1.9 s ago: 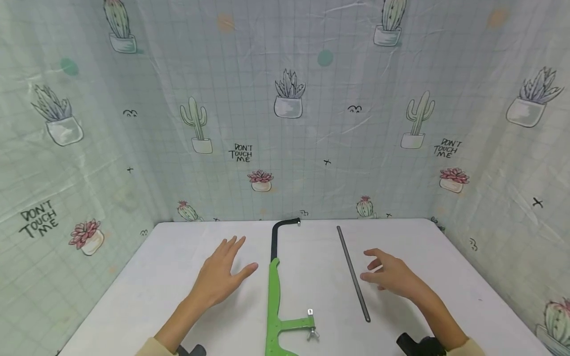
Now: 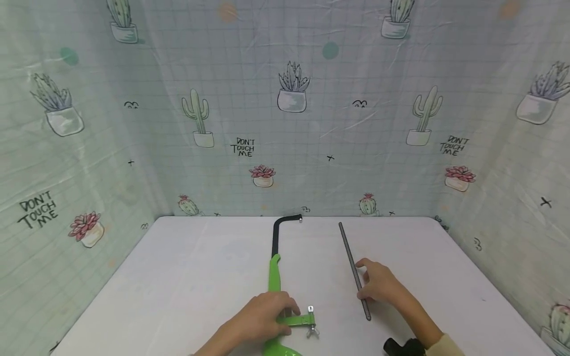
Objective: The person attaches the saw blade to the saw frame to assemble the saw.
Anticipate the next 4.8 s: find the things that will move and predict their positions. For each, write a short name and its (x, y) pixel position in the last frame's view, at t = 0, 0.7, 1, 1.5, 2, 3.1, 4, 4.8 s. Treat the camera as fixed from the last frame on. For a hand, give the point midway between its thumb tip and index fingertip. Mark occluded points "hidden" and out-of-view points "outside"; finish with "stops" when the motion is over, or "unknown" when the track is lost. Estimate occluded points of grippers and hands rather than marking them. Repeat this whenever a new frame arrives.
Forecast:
gray metal saw blade: (354, 271) (353, 271) (353, 273) (353, 271) (352, 268) (338, 257) (328, 249) (323, 252)
right hand: (357, 283) (352, 281) (354, 281) (353, 280) (353, 277) (341, 273) (335, 267) (327, 268)

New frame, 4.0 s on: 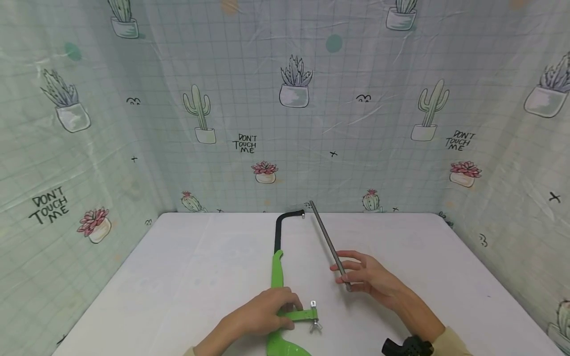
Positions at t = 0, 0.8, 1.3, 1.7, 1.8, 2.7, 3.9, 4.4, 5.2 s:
gray metal saw blade: (330, 246) (326, 249) (319, 255) (316, 256) (316, 256) (315, 258) (309, 259) stops
right hand: (338, 264) (330, 265) (322, 270) (320, 273) (321, 273) (320, 276) (313, 285) (313, 287) (323, 332)

